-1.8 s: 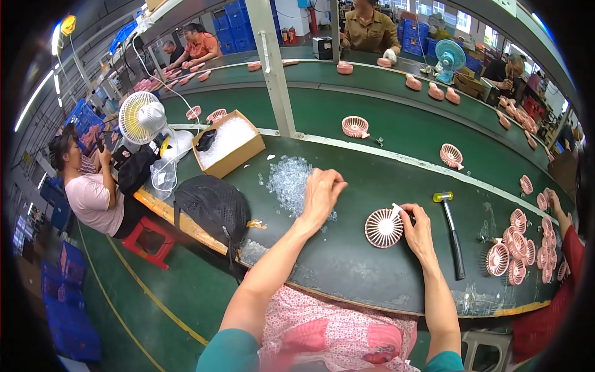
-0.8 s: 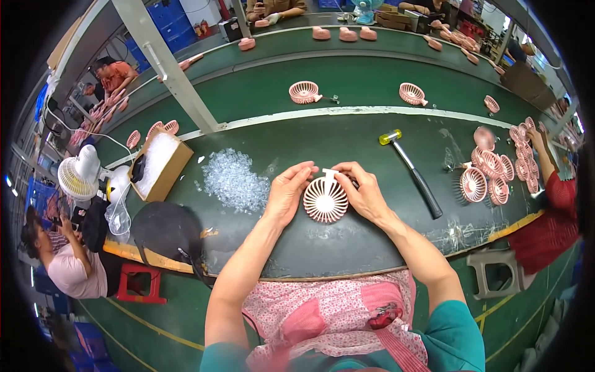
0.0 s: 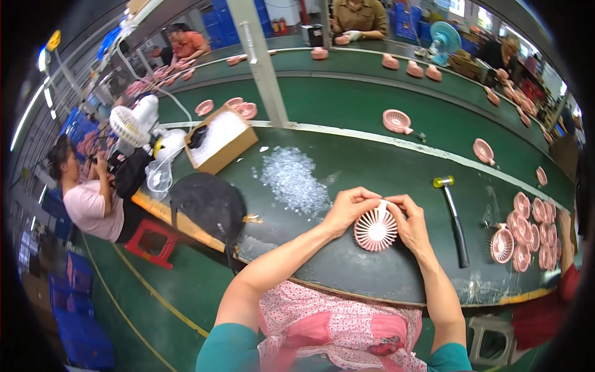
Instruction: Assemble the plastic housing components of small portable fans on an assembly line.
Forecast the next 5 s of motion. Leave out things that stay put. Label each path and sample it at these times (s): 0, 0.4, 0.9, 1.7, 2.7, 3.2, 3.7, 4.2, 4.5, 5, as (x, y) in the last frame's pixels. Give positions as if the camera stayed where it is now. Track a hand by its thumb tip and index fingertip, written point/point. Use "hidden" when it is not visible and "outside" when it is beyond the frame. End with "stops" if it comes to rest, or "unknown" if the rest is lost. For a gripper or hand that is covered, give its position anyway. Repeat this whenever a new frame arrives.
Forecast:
pink fan grille housing: (376, 229) (373, 228) (393, 224) (408, 132) stops
pink fan grille housing: (396, 121) (396, 121) (396, 121) (432, 127) (366, 193) (349, 194) (365, 201) (381, 228) (388, 218) (404, 214)
left hand: (377, 201)/(378, 198) (374, 198)/(377, 197) (372, 195)/(374, 193) (366, 186)/(368, 180) (381, 218)/(392, 199) (376, 211)/(380, 203) (385, 211)/(385, 205) (390, 207)/(388, 205) (393, 232)/(394, 208) (388, 238)/(391, 210)
right hand: (388, 204)/(387, 200) (390, 207)/(393, 204) (384, 200)/(386, 196) (423, 141)/(428, 133) (402, 211)/(399, 196) (388, 216)/(391, 213) (398, 210)/(393, 206) (402, 208)/(401, 205) (409, 201)/(409, 200) (405, 205)/(406, 202)

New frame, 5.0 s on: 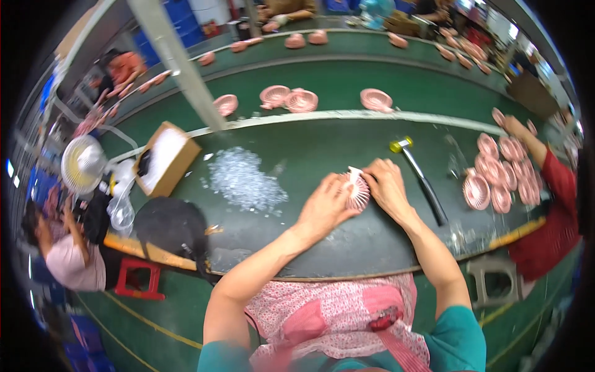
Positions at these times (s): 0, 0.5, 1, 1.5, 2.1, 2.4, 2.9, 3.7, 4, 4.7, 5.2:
pink fan grille housing: (353, 192) (357, 193) (344, 200) (342, 203) (351, 196) (349, 202) (351, 202) (349, 204) (335, 136) (293, 104) (293, 104)
pink fan grille housing: (225, 105) (225, 105) (225, 105) (225, 105) (225, 105) (225, 105) (225, 105) (225, 105) (225, 105) (340, 89) (290, 163)
yellow-headed mallet with black handle: (421, 179) (425, 175) (403, 170) (419, 169) stops
left hand: (356, 213)/(351, 185) (353, 214)/(353, 188) (340, 196)/(340, 181) (261, 161)/(260, 159) (304, 163)/(307, 159) (320, 172)/(325, 164) (329, 179)/(332, 172) (329, 176)/(331, 172) (309, 163)/(304, 155) (326, 168)/(322, 160) (339, 184)/(342, 168)
right hand: (365, 176)/(365, 173) (418, 174)/(419, 164) (397, 169)/(395, 163) (361, 176)/(357, 171) (354, 174)/(353, 167) (349, 178)/(347, 171) (347, 179)/(346, 173) (346, 181)/(348, 178) (338, 128)/(338, 125) (348, 105)/(352, 98) (346, 170)/(342, 154)

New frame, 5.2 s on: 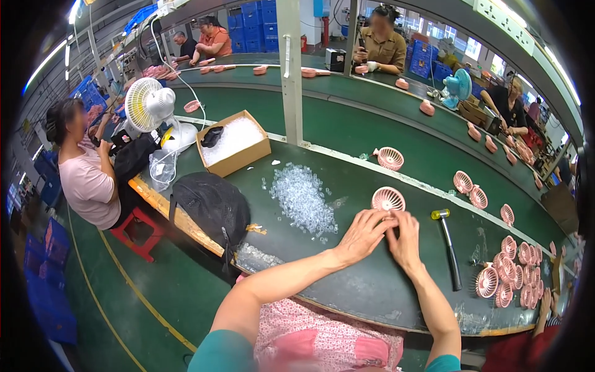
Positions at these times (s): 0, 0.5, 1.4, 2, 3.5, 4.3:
pink fan grille housing: (388, 202) (370, 218) (387, 231) (387, 238) (382, 242) (373, 247)
left hand: (382, 236)/(392, 222) (383, 242)/(387, 236) (392, 242)/(389, 237) (386, 258)/(394, 240) (329, 192)/(329, 191) (373, 221)/(377, 216)
right hand: (391, 226)/(395, 211) (394, 242)/(395, 239) (399, 241)/(395, 239) (406, 237)/(406, 233) (400, 233)/(401, 227) (389, 231)/(390, 225)

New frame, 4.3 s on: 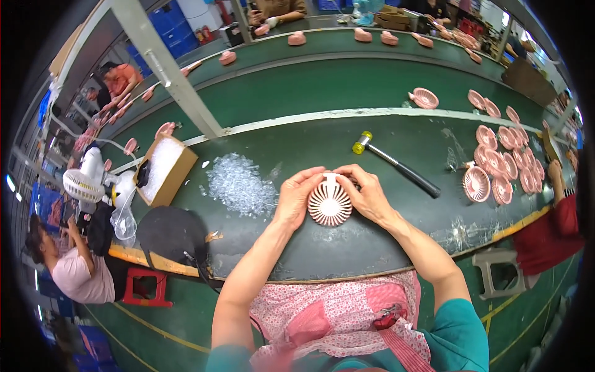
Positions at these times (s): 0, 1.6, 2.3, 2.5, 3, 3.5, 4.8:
pink fan grille housing: (330, 203) (337, 206) (356, 96) stops
pink fan grille housing: (476, 184) (476, 184) (476, 184) (477, 181) (378, 170) (333, 163) (316, 172)
left hand: (320, 176)/(322, 168) (334, 178)/(334, 176) (312, 170)/(312, 163) (319, 173)/(319, 165) (346, 200)/(359, 189) (328, 197)/(344, 188) (327, 188)/(330, 183)
right hand: (340, 179)/(339, 172) (349, 180)/(350, 177) (408, 156)/(419, 138) (456, 181)/(469, 175) (398, 189)/(396, 184) (357, 175)/(343, 160) (342, 187)/(340, 182)

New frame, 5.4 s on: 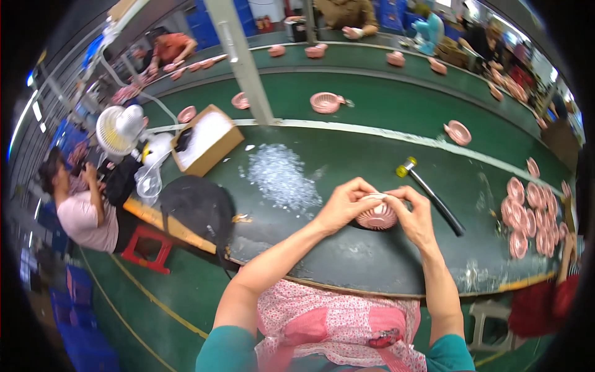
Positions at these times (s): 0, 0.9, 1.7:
left hand: (376, 200)/(375, 193) (376, 222)/(380, 208) (306, 164)/(307, 161)
right hand: (388, 198)/(386, 193) (437, 202)/(439, 191) (401, 196)/(397, 184)

